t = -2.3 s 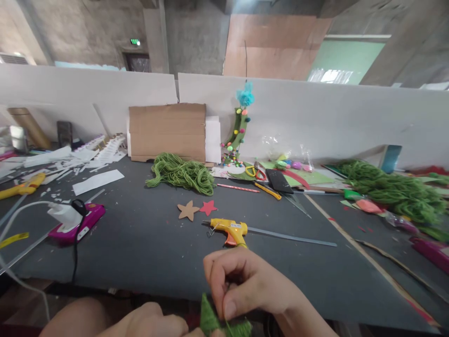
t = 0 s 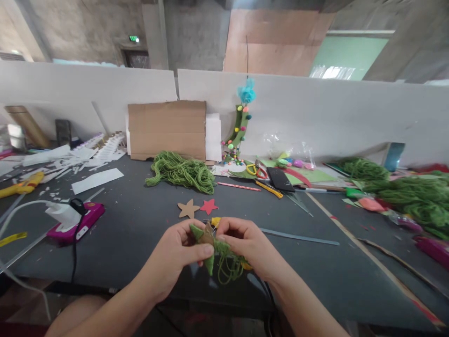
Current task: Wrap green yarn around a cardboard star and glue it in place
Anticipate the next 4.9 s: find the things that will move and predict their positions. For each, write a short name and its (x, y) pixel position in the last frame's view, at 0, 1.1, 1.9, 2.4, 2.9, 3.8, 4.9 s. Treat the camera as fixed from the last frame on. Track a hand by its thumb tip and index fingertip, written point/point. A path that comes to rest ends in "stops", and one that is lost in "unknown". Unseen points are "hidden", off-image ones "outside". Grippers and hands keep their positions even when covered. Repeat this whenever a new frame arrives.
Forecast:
yarn-wrapped cardboard star: (207, 243) (209, 242) (207, 239) (203, 230) (198, 227) (201, 226) (172, 212)
green yarn strand: (229, 267) (230, 271) (229, 258) (230, 264) (231, 265) (234, 267) (221, 216)
left hand: (218, 248)/(210, 239) (217, 247)/(209, 237) (215, 250)/(211, 239) (212, 235)/(208, 226) (207, 233)/(201, 223) (212, 231)/(207, 225) (171, 203)/(176, 200)
right hand: (215, 236)/(220, 243) (214, 234)/(221, 240) (218, 235)/(220, 243) (212, 228)/(215, 233) (211, 234)/(209, 242) (212, 228)/(216, 234) (249, 198)/(243, 194)

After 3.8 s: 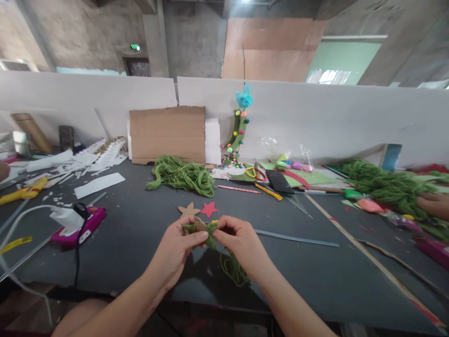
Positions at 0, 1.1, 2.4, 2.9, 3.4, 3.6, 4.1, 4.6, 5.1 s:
yarn-wrapped cardboard star: (201, 228) (173, 215) (197, 220) (181, 223) hidden hidden hidden hidden (198, 235)
green yarn strand: (234, 268) (221, 219) (281, 243) (272, 235) (272, 231) (273, 232) (272, 231) (278, 239) (276, 241)
left hand: (212, 233)/(207, 227) (172, 207)/(176, 203) (200, 212)/(203, 208) (180, 212)/(186, 205) unknown
right hand: (212, 230)/(216, 236) (248, 201)/(242, 197) (227, 218)/(216, 208) (223, 216)/(214, 206) (223, 217)/(215, 209) (223, 219)/(215, 210) (221, 220)/(213, 212) (221, 229)/(211, 216) (215, 234)/(209, 220)

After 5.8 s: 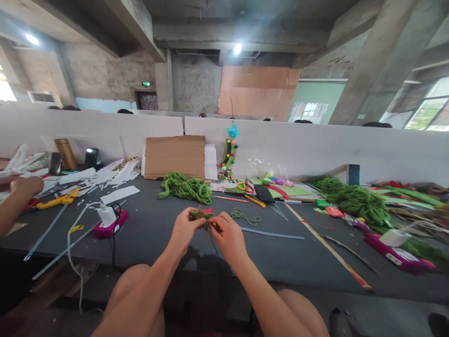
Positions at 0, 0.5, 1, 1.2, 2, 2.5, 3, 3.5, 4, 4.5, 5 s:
yarn-wrapped cardboard star: (200, 217) (201, 220) (203, 220) (202, 220) (203, 223) (204, 229) (202, 220) (197, 218) (198, 220) (206, 229) (205, 223)
left hand: (203, 212)/(204, 208) (208, 217)/(208, 214) (211, 226)/(212, 223) (210, 223)/(209, 218) (205, 232)/(209, 225) (209, 233)/(208, 230) (207, 219)/(207, 216) (199, 212)/(200, 209) (203, 216)/(203, 212) (216, 231)/(209, 229) (211, 224)/(206, 223)
right hand: (209, 224)/(208, 225) (211, 223)/(209, 227) (210, 224)/(208, 218) (209, 224)/(208, 218) (211, 222)/(210, 221) (209, 225)/(206, 226) (207, 222)/(205, 218) (209, 225)/(202, 226) (199, 235)/(199, 232) (215, 224)/(214, 228) (209, 222)/(207, 220)

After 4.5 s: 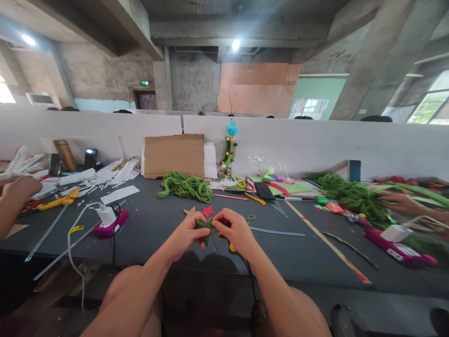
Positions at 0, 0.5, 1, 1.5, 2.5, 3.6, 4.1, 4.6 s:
yarn-wrapped cardboard star: (205, 227) (204, 222) (197, 218) (202, 224) (202, 229) hidden hidden hidden
green yarn strand: (249, 218) (248, 219) (239, 218) (246, 219) (244, 219) (209, 205) (214, 203) (236, 210)
left hand: (214, 229)/(208, 228) (210, 222)/(205, 221) (206, 221)/(201, 218) (206, 228)/(204, 226) (209, 234)/(208, 229) unknown
right hand: (214, 222)/(214, 226) (208, 220)/(207, 218) (208, 227)/(205, 230) (210, 224)/(209, 225) (208, 225)/(205, 226) (215, 207)/(214, 204) (205, 186)/(204, 183) (255, 181)/(256, 177)

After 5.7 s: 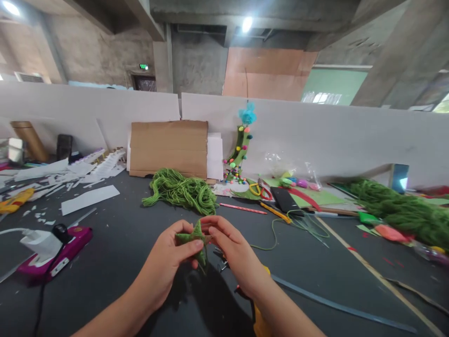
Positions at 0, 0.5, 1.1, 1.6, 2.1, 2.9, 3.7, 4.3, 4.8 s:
yarn-wrapped cardboard star: (195, 242) (189, 235) (193, 246) (208, 262) (197, 253) (204, 270) (201, 266) (197, 254) (179, 235)
green yarn strand: (270, 243) (259, 242) (252, 246) (267, 237) (264, 241) stops
left hand: (206, 239)/(194, 239) (198, 235)/(188, 235) (204, 249)/(196, 248) (220, 271)/(208, 263) (213, 255)/(208, 247) (205, 278)/(208, 281) (210, 277)/(208, 267) (210, 256)/(207, 249) (190, 225)/(191, 224)
right hand: (208, 230)/(200, 224) (204, 243)/(200, 236) (213, 254)/(207, 261) (214, 257)/(217, 263) (208, 248)/(212, 254) (216, 268)/(216, 276) (206, 258)/(212, 262) (206, 250)/(210, 256) (212, 243)/(203, 242)

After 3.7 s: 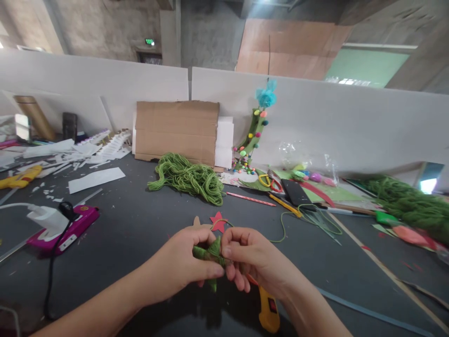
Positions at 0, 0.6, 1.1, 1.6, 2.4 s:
yarn-wrapped cardboard star: (212, 256) (208, 244) (188, 222) (179, 214) (178, 221)
green yarn strand: (281, 236) (281, 236) (281, 236) (247, 237) hidden
yellow hot glue gun: (267, 305) (267, 305) (267, 305) (267, 305) (284, 308)
left hand: (222, 268)/(219, 258) (223, 247)/(219, 239) (200, 213)/(201, 212) (191, 206)/(191, 206) (190, 212)/(193, 205)
right hand: (218, 248)/(223, 253) (218, 240)/(222, 246) (223, 232)/(213, 230) (257, 218)/(254, 201) (284, 323)/(269, 293)

